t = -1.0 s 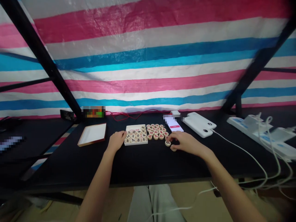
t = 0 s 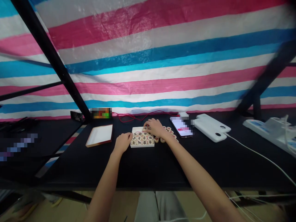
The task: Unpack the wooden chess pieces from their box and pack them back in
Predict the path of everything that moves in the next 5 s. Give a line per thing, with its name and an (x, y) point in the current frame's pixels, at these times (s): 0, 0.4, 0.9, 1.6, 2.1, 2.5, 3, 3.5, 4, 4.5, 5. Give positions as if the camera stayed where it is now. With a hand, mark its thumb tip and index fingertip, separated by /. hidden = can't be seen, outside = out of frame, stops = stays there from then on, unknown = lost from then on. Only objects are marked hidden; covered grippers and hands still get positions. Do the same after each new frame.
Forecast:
round wooden chess piece, dark character: (182, 153) (182, 153) (182, 153) (182, 153) (180, 147) (146, 130) (141, 130) stops
right hand: (145, 131)/(146, 128) (146, 130)/(145, 129) (146, 130)/(148, 130) (173, 145)/(169, 140) (182, 149)/(178, 145) (145, 134)/(144, 130) (141, 131)/(140, 129) (139, 130)/(139, 130) (140, 131)/(139, 131) (161, 138)/(156, 134) (159, 138)/(157, 134)

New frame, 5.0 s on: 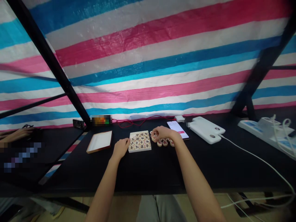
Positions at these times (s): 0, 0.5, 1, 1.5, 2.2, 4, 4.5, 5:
round wooden chess piece, dark character: (154, 134) (133, 134) (135, 135) (134, 135) (132, 135) (132, 137) hidden hidden
right hand: (155, 141)/(153, 138) (133, 137)/(133, 135) (135, 135)/(136, 136) (133, 136)/(134, 137) (132, 139)/(132, 139) unknown

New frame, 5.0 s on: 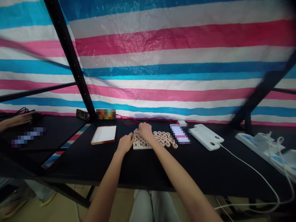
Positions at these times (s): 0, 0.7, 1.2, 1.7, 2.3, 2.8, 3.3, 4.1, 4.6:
round wooden chess piece, red character: (137, 131) (162, 149) (163, 151) stops
round wooden chess piece, dark character: hidden (284, 179) (284, 179) (284, 179) (284, 179) (272, 173) (225, 150) (137, 134) (138, 132)
right hand: (137, 131)/(140, 129) (162, 149)/(164, 148) (258, 181)/(256, 172) (290, 185)/(283, 172) outside (272, 180)/(270, 174) (209, 152)/(205, 145) (138, 134)/(137, 134) (140, 132)/(140, 133)

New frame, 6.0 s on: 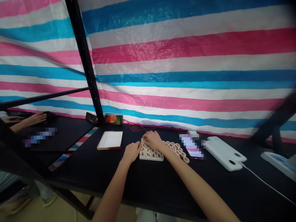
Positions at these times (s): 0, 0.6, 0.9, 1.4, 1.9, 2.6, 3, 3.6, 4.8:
round wooden chess piece, red character: hidden (171, 156) (171, 155) (150, 139) (148, 141) stops
round wooden chess piece, red character: hidden hidden hidden hidden (166, 151) (167, 148) (155, 140) (153, 141) (153, 141)
round wooden chess piece, red character: hidden hidden hidden hidden hidden hidden hidden (164, 146) (159, 142)
right hand: (143, 142)/(143, 139) (173, 157)/(171, 152) (170, 157)/(169, 152) (150, 142)/(149, 139) (161, 143)/(160, 140) (166, 149)/(165, 145) (155, 143)/(154, 140) (166, 149)/(164, 144) (159, 143)/(155, 140)

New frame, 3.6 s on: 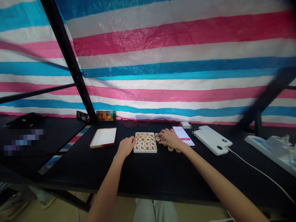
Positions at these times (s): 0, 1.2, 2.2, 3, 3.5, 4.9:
round wooden chess piece, red character: (158, 139) (153, 135) stops
round wooden chess piece, red character: hidden hidden (158, 133) (156, 136) (153, 140) (152, 139)
right hand: (160, 142)/(158, 136) (153, 136)/(149, 133) (157, 134)/(158, 132) (155, 140)/(154, 136) (153, 143)/(154, 139) (171, 151)/(168, 146)

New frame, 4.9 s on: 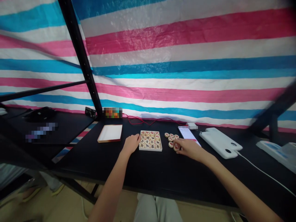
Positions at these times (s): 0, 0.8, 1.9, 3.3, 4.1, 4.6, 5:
round wooden chess piece, red character: (177, 147) (178, 147) (170, 138) (148, 135) stops
right hand: (176, 150)/(173, 145) (178, 147)/(175, 147) (167, 138)/(165, 135) (150, 136)/(150, 133) stops

